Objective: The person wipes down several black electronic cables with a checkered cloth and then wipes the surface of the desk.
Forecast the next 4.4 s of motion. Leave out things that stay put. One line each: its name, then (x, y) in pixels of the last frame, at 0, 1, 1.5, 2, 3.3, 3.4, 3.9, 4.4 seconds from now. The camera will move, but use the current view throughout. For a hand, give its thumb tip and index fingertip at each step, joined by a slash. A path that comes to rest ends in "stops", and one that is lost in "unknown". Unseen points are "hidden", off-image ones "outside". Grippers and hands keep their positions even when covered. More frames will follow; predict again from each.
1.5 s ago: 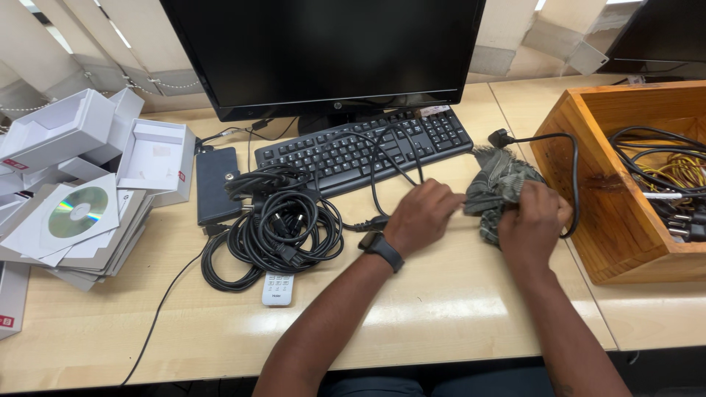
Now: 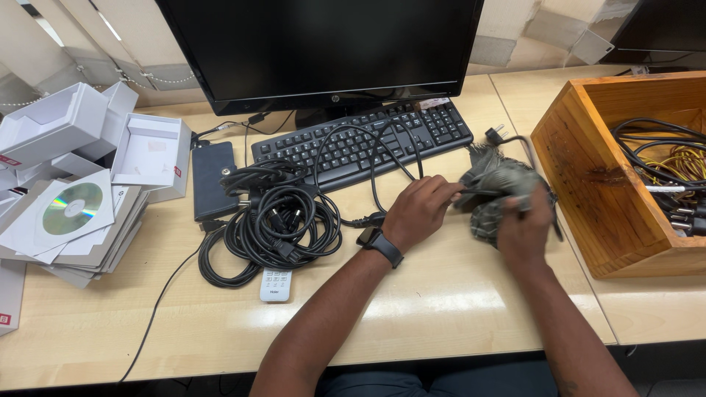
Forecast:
green checkered cloth: (496, 193) (504, 179) (473, 209) (483, 205) (500, 176) (485, 194) (508, 195) (518, 177)
black power cable: (459, 193) (464, 189) (447, 188) (451, 180) (399, 159) (441, 145) (457, 144) (457, 144)
left hand: (453, 198)/(460, 186) (448, 197)/(459, 186) (443, 195)/(450, 187) (442, 184)/(444, 178) (416, 184)/(421, 151) (417, 177)/(432, 148) (478, 216)/(473, 162) (446, 145)/(448, 124)
right hand: (509, 192)/(512, 186) (516, 191)/(533, 148) (489, 206)/(475, 183) (500, 227)/(506, 177) (596, 99)/(573, 106) (557, 130)/(529, 136) (531, 163)/(537, 142) (578, 163)/(590, 125)

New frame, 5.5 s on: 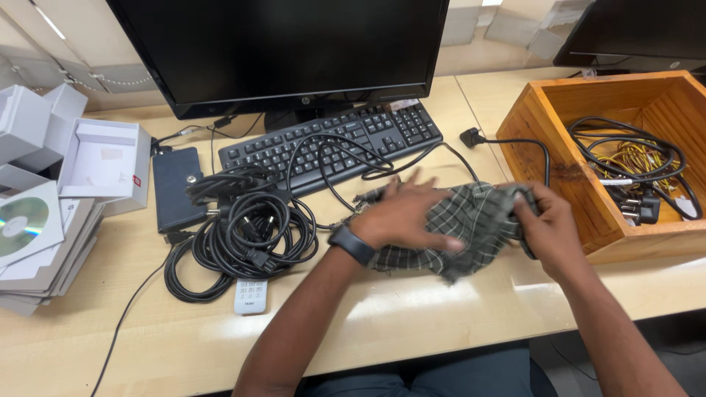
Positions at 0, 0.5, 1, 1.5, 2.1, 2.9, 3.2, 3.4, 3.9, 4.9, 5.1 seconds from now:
green checkered cloth: (463, 226) (489, 218) (585, 122) (469, 267) (471, 243) (502, 136) (464, 224) (454, 239) (460, 225) (426, 196) (442, 201)
black power cable: (428, 151) (428, 151) (428, 151) (428, 151) (428, 151) (428, 151) (428, 151) (428, 151) (428, 151) (382, 167) (381, 170)
left hand: (453, 250)/(452, 190) (459, 170)/(457, 167) (491, 74)/(516, 51) (443, 313)/(447, 303) (441, 309)/(446, 279) (457, 88)/(458, 78) (419, 266)/(423, 261) (418, 273)/(416, 264) (407, 219)/(408, 203) (409, 216)/(412, 215) (430, 198)/(429, 195)
right hand: (509, 199)/(498, 193) (563, 171)/(567, 152) (701, 137)/(693, 107) (568, 321)/(536, 287) (519, 323)/(506, 279) (632, 105)/(623, 105) (560, 255)/(544, 247) (533, 263)/(530, 257) (415, 277)/(408, 230) (462, 207)/(445, 179) (439, 197)/(443, 165)

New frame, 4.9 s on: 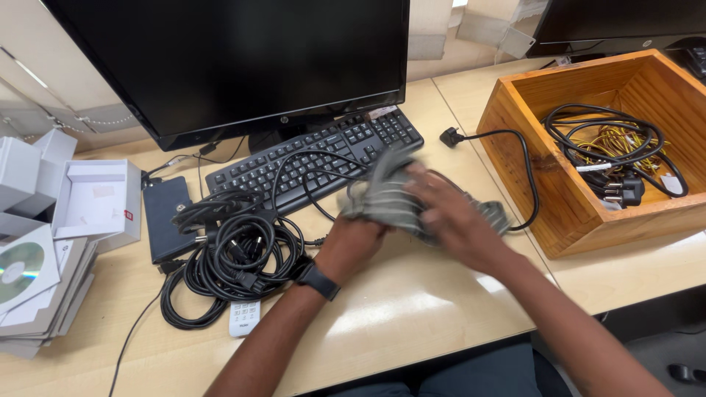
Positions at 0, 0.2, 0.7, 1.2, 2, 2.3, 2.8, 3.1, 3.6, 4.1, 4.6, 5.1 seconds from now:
green checkered cloth: (403, 201) (418, 205) (425, 214) (428, 220) (454, 201) (442, 204) (432, 216) (432, 217) (448, 211) (431, 223) (426, 222) (441, 219)
black power cable: (359, 176) (355, 180) (426, 180) (427, 176) (417, 178) (420, 181) (419, 186) (418, 188) (411, 177) (427, 186) (414, 189) (410, 178)
left hand: (391, 222)/(394, 220) (406, 203)/(405, 200) (424, 173)/(417, 180) (422, 165)/(415, 172) (407, 183)/(403, 181) (397, 190)/(404, 190) (419, 192)/(412, 189) (423, 196)/(415, 193) (384, 172)/(392, 159) (423, 191)/(420, 186) (410, 193)/(410, 190) (380, 194)/(382, 193)
right hand: (435, 209)/(417, 183) (415, 201)/(415, 169) (430, 188)/(433, 170) (434, 187)/(437, 170) (473, 167)/(486, 155) (456, 179)/(466, 152) (448, 195)/(433, 171) (436, 194)/(436, 175) (458, 178)/(469, 163) (438, 191)/(447, 170) (437, 202)/(427, 176) (466, 190)/(460, 161)

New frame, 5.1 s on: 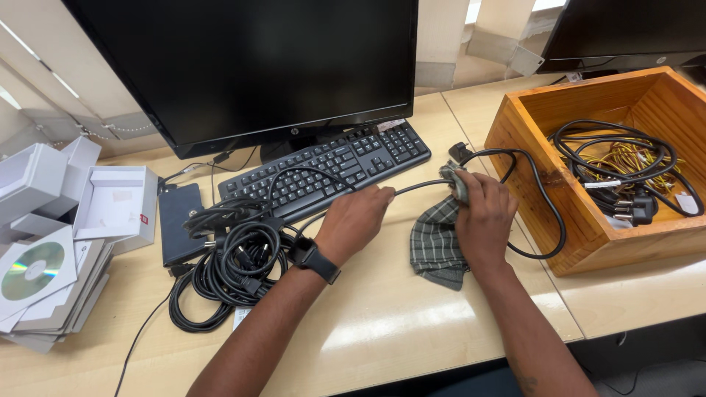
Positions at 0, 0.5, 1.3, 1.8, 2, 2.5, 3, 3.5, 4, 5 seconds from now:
green checkered cloth: (441, 229) (424, 239) (476, 219) (464, 221) (450, 225) (428, 229) (447, 203) (399, 229) (435, 223) (431, 224)
black power cable: (410, 187) (411, 204) (409, 199) (407, 208) (417, 218) (416, 182) (411, 189) (405, 189) (410, 192) (439, 188)
left hand: (381, 203)/(383, 202) (394, 212)/(405, 206) (381, 206)/(391, 197) (370, 211)/(378, 204) (388, 218)/(397, 213) (393, 179)/(401, 176) (393, 189)/(394, 185) (395, 187)/(401, 183) (389, 205)/(386, 200) (393, 228)/(397, 230)
right hand: (467, 201)/(460, 172) (431, 220)/(416, 200) (519, 190)/(533, 167) (506, 195)/(529, 184) (478, 211)/(501, 199) (438, 195)/(461, 179) (461, 181)/(486, 166) (404, 210)/(411, 190) (457, 206)/(450, 182) (439, 206)/(421, 189)

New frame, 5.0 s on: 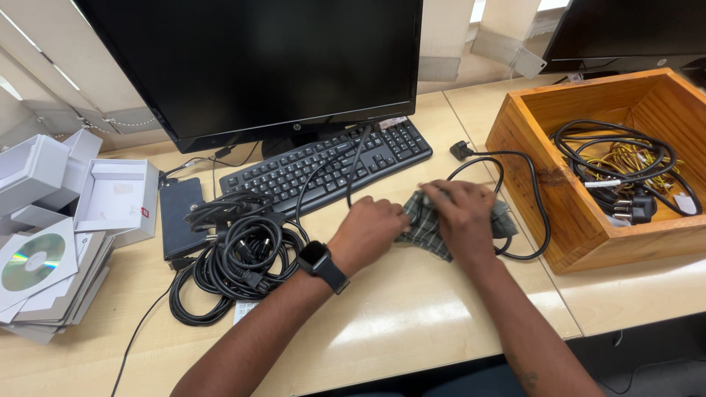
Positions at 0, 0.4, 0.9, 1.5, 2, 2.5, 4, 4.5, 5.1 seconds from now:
green checkered cloth: (432, 221) (427, 231) (424, 226) (432, 220) (433, 214) (429, 220) (410, 230) (407, 233) (402, 236)
black power cable: (441, 185) (420, 187) (428, 193) (435, 185) (431, 187) (433, 182) (426, 186) (431, 183) (435, 182)
left hand: (395, 224)/(399, 227) (395, 177)/(407, 172) (391, 203)/(407, 191) (419, 205)/(418, 210) (405, 189)/(390, 185) (411, 209)/(404, 200) (372, 181)/(365, 182) (371, 159)/(376, 157) (398, 141)/(412, 143)
right hand: (441, 203)/(423, 185) (436, 213)/(424, 193) (434, 205)/(434, 183) (452, 207)/(440, 185) (461, 203)/(446, 174) (447, 204)/(445, 188) (425, 206)/(429, 194) (420, 212)/(424, 194) (415, 216)/(424, 200)

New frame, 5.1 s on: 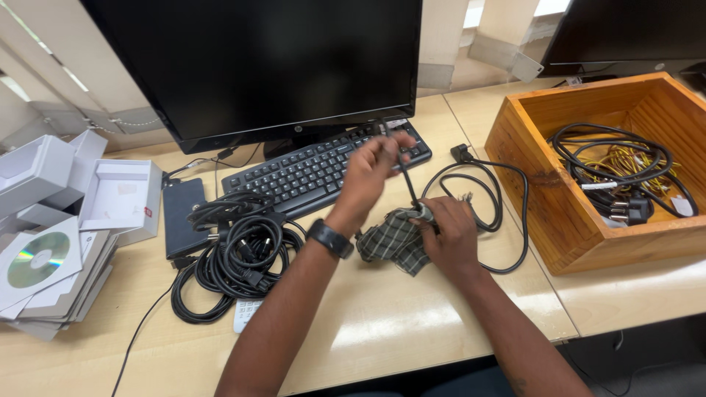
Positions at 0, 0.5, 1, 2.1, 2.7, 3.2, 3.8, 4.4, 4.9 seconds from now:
green checkered cloth: (399, 236) (410, 244) (411, 237) (426, 215) (433, 210) (441, 212) (452, 211) (443, 216) (424, 228)
black power cable: (432, 183) (447, 178) (429, 183) (454, 171) (446, 171) (463, 176) (470, 204) (460, 230) (451, 186)
left hand: (396, 143)/(409, 145) (436, 179)/(440, 177) (416, 202)/(419, 197) (421, 205)/(416, 190) (438, 216)/(435, 200) (444, 243)/(433, 236) (446, 286)/(427, 274) (449, 323)/(433, 318) (405, 180)/(404, 170)
right hand: (413, 217)/(421, 201) (414, 219)/(422, 206) (414, 213)/(423, 203) (449, 187)/(438, 182) (451, 187)/(441, 179) (465, 179)/(461, 164) (482, 176)/(466, 177) (467, 181)/(459, 181) (420, 216)/(418, 196)

